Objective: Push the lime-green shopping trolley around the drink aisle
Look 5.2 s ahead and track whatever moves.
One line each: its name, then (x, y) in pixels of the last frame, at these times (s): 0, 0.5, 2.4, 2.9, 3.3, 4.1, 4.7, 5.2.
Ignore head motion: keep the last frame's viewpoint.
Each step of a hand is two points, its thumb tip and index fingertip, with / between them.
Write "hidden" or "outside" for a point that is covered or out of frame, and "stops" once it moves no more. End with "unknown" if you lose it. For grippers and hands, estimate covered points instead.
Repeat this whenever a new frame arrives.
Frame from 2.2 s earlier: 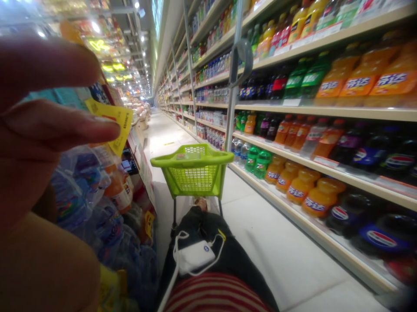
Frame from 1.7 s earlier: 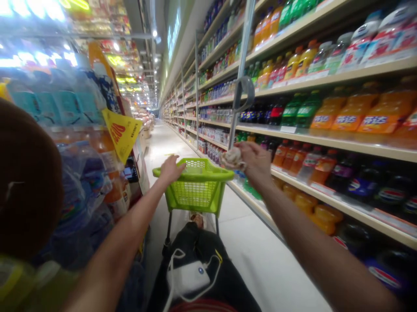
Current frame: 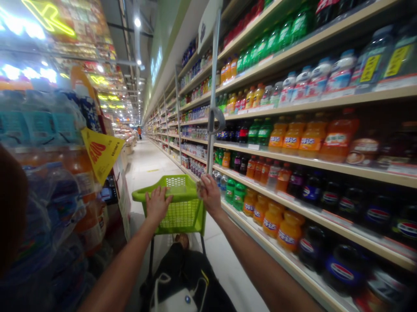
lime-green shopping trolley: (175, 205) (176, 205) (173, 202) (178, 202) (178, 204) (176, 201) (180, 196) (181, 196)
crumpled white wipe: (201, 187) (208, 188) hidden (183, 188) (195, 187) (186, 187) (190, 181) (193, 179)
left hand: (170, 195)/(165, 188) (162, 195)/(158, 188) (196, 197)/(197, 195) (165, 199)/(161, 188) (162, 205)/(160, 189) (158, 194)/(156, 188) (167, 192)/(164, 184) (163, 190)/(159, 183)
right hand: (203, 187)/(199, 179) (209, 190)/(205, 185) unknown

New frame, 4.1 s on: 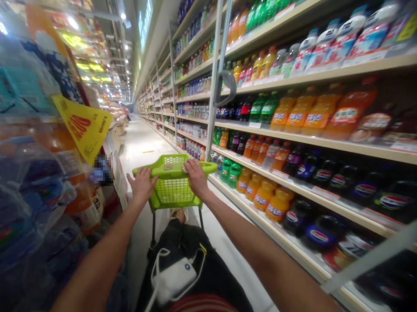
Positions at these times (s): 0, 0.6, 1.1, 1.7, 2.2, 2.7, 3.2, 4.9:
lime-green shopping trolley: (173, 182) (179, 174) (180, 175) (180, 176) (179, 173) (178, 173) (176, 175) (186, 172)
crumpled white wipe: (186, 167) (189, 161) (193, 159) (185, 159) (186, 157) (188, 158) (190, 163) (211, 152)
left hand: (156, 175)/(153, 169) (165, 173)/(161, 165) (160, 171)/(155, 163) (166, 169)/(162, 165) (166, 170)/(163, 163) (170, 172)/(172, 164) (175, 177)/(177, 164) (188, 174)/(188, 166)
right hand: (191, 171)/(184, 164) (192, 163)/(186, 156) (195, 161)/(191, 155) (187, 161)/(182, 154) (190, 161)/(184, 154) (191, 161)/(187, 153) (194, 164)/(188, 158) (210, 161)/(206, 158)

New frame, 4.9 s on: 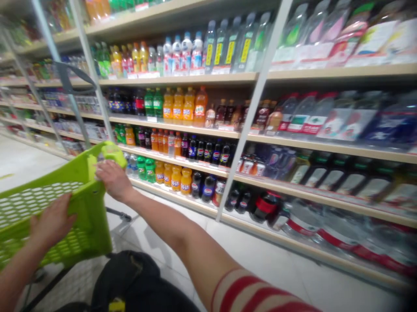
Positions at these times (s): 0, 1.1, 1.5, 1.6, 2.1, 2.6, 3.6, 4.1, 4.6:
lime-green shopping trolley: (62, 208) (50, 227) (52, 226) (49, 227) (54, 221) stops
crumpled white wipe: (100, 164) (85, 186) (87, 189) (86, 190) (103, 203) (107, 193) (103, 186) (105, 200) (103, 212)
left hand: (71, 209)/(70, 194) (57, 238)/(55, 214) (62, 237)/(58, 214) (61, 237)/(59, 214) (62, 239)/(58, 215) (50, 246)/(41, 223) (74, 251)/(79, 225) (73, 252)/(78, 227) (66, 252)/(73, 225)
right hand: (103, 177)/(97, 173) (91, 194)/(82, 191) (93, 197)/(83, 195) (93, 197)/(83, 196) (106, 219)/(96, 220) (113, 205)/(102, 206) (108, 203)/(96, 201) (112, 213)/(102, 214) (107, 222)/(97, 223)

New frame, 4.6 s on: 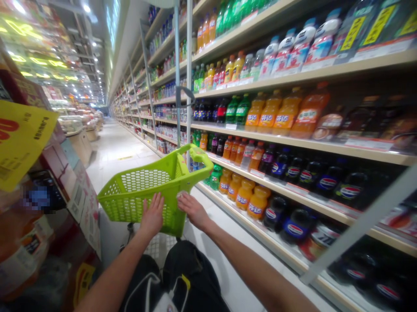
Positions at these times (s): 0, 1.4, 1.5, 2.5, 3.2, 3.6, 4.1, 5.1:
lime-green shopping trolley: (155, 190) (160, 192) (161, 192) (164, 193) stops
crumpled white wipe: (182, 197) (180, 173) (178, 175) hidden (176, 185) (151, 195) (120, 202) (150, 196)
left hand: (157, 214)/(163, 197) (153, 208)/(155, 190) (150, 208)/(152, 191) (168, 199)/(170, 179) (176, 188)/(176, 180) (149, 201)/(154, 191) (118, 209)/(123, 198) (146, 206)/(153, 196)
right hand: (183, 206)/(177, 204) (180, 182)/(173, 181) (181, 181)/(174, 179) (171, 194)/(165, 183) (186, 191)/(180, 182) (186, 194)/(181, 183) (187, 196)/(181, 185) (186, 197)/(180, 185)

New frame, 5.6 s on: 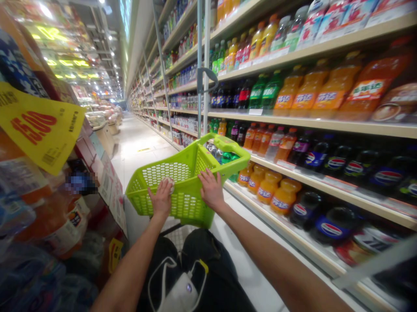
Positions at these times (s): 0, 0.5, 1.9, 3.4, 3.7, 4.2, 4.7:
crumpled white wipe: (169, 185) (168, 184) (164, 186) (137, 197) (144, 204) (153, 193) (169, 198)
left hand: (168, 193)/(173, 183) (166, 191)/(171, 182) (161, 195)/(167, 186) (137, 208)/(142, 199) (145, 213)/(150, 205) (153, 203)/(158, 195) (168, 211)/(175, 203)
right hand: (203, 187)/(197, 175) (203, 187)/(197, 175) (185, 192)/(179, 180) (194, 190)/(187, 181) stops

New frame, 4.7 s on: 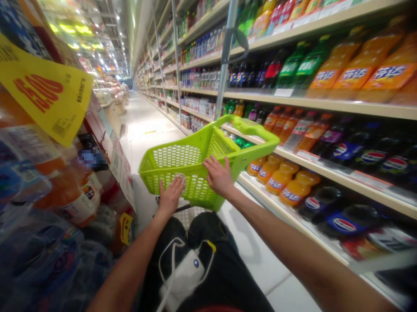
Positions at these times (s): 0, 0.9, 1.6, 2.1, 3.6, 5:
crumpled white wipe: (180, 180) (201, 169) (220, 172) (222, 182) (220, 156) (187, 172)
left hand: (179, 192)/(186, 186) (200, 178)/(206, 174) (218, 183)/(224, 179) (221, 189)/(227, 187) (218, 170)/(225, 167) (186, 184)/(193, 180)
right hand: (209, 174)/(202, 164) (225, 174)/(218, 161) (239, 181)/(232, 169) (244, 184)/(237, 174) (244, 190)/(235, 182) (206, 180)/(199, 167)

